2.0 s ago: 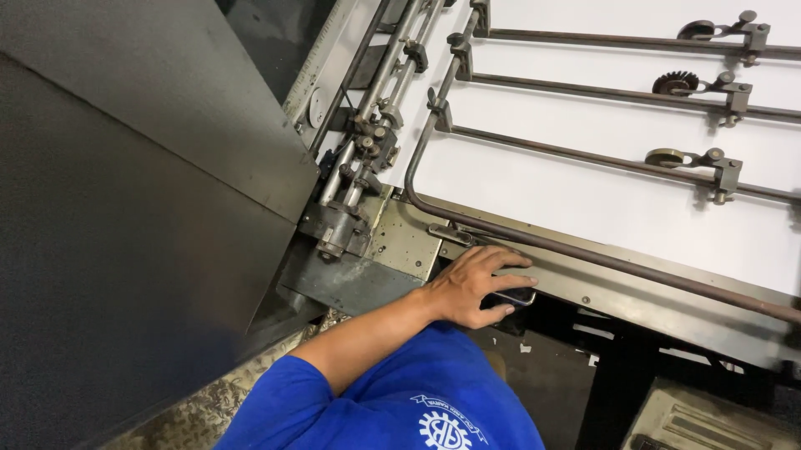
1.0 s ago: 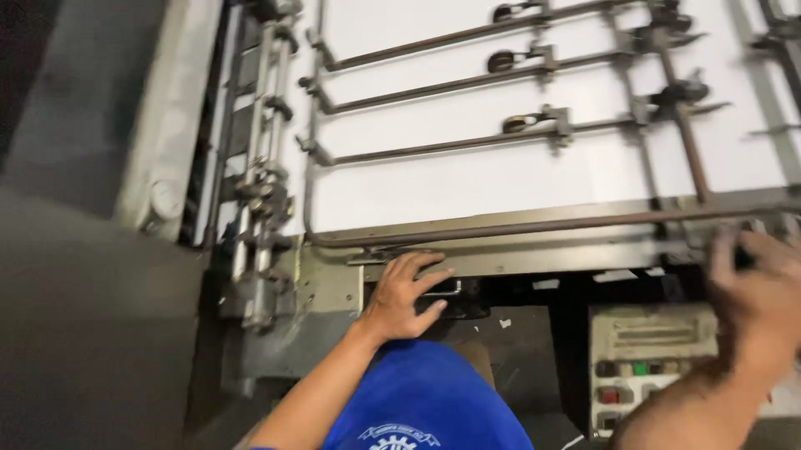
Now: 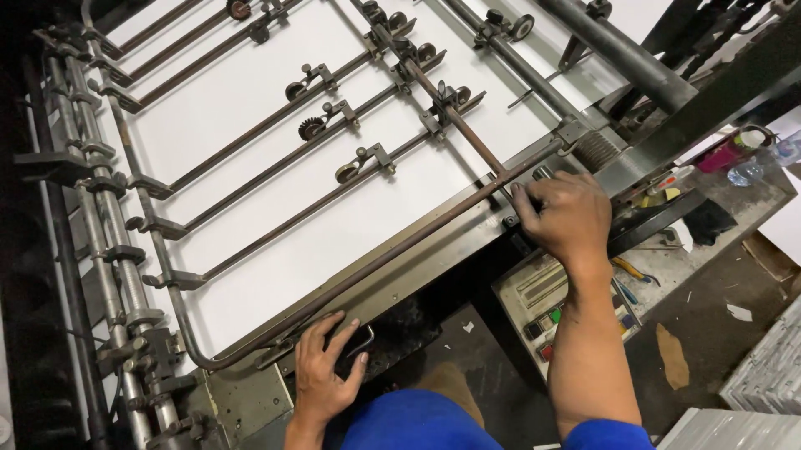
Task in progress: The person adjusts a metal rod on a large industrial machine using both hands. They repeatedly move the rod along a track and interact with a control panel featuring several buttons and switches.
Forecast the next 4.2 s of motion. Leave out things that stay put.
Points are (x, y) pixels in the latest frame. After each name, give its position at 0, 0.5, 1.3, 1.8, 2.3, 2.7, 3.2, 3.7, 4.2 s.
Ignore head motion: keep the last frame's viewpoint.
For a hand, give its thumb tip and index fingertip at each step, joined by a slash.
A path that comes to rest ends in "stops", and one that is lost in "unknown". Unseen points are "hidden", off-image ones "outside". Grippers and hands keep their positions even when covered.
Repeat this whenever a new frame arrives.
left hand: (363, 356)/(355, 322) (359, 359)/(350, 323) (350, 366)/(342, 330) (350, 366)/(342, 330) (349, 365)/(341, 329) stops

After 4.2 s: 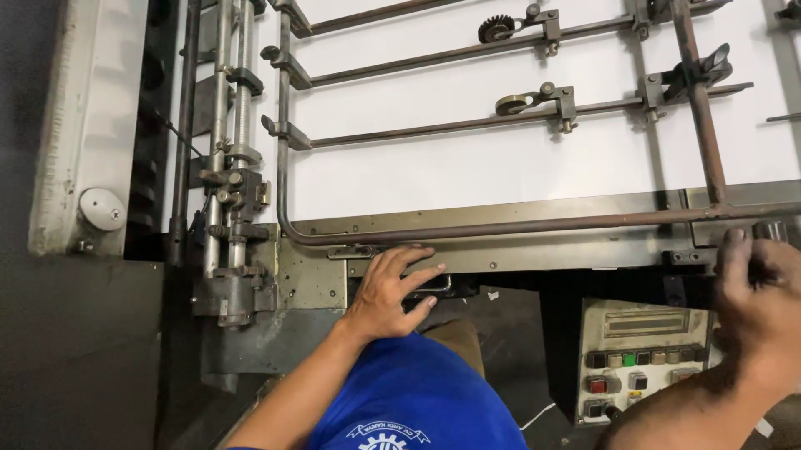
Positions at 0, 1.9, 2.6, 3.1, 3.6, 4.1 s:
right hand: (735, 246)/(728, 255) (746, 224)/(742, 225) (772, 226)/(761, 251) (753, 241)/(748, 259) (745, 225)/(745, 251) (742, 225)/(743, 241)

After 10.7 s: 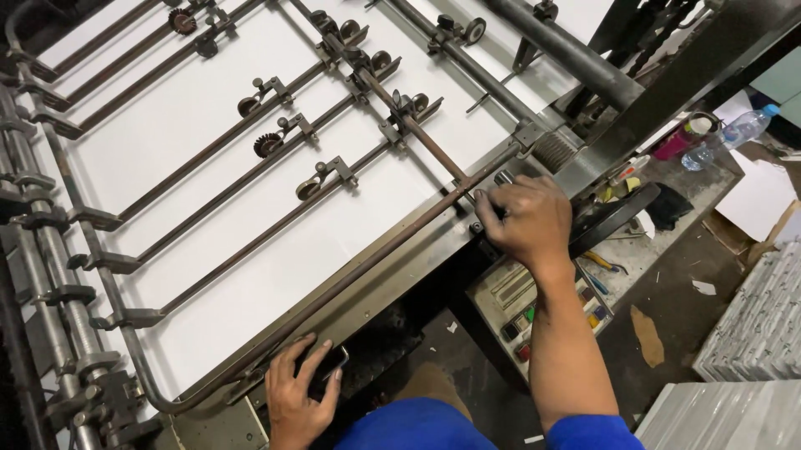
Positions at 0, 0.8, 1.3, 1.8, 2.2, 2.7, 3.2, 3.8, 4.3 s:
left hand: (337, 372)/(326, 342) (337, 376)/(327, 346) (337, 377)/(327, 346) (336, 376)/(326, 346) (336, 375)/(325, 345) (334, 377)/(323, 347) (329, 383)/(317, 353) stops

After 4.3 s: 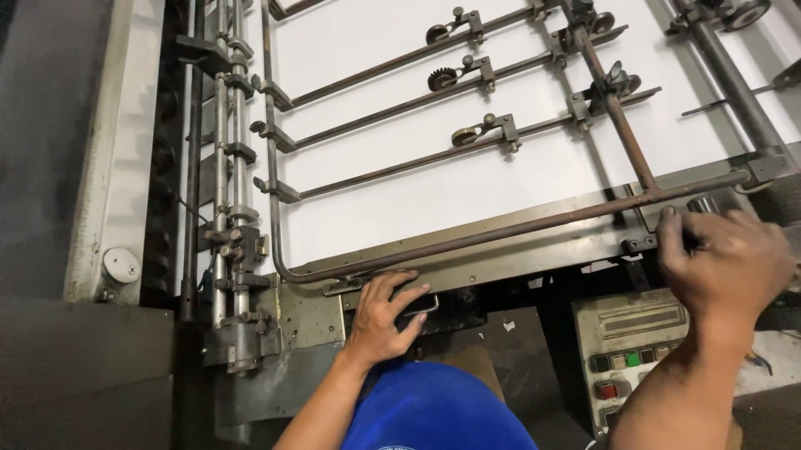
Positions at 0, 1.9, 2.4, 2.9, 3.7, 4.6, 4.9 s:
left hand: (421, 317)/(425, 288) (421, 316)/(423, 286) (420, 312)/(423, 283) (426, 312)/(429, 284) (436, 314)/(440, 287) (471, 311)/(459, 285) (480, 315)/(457, 286)
right hand: (680, 224)/(688, 231) (675, 217)/(661, 220) unknown

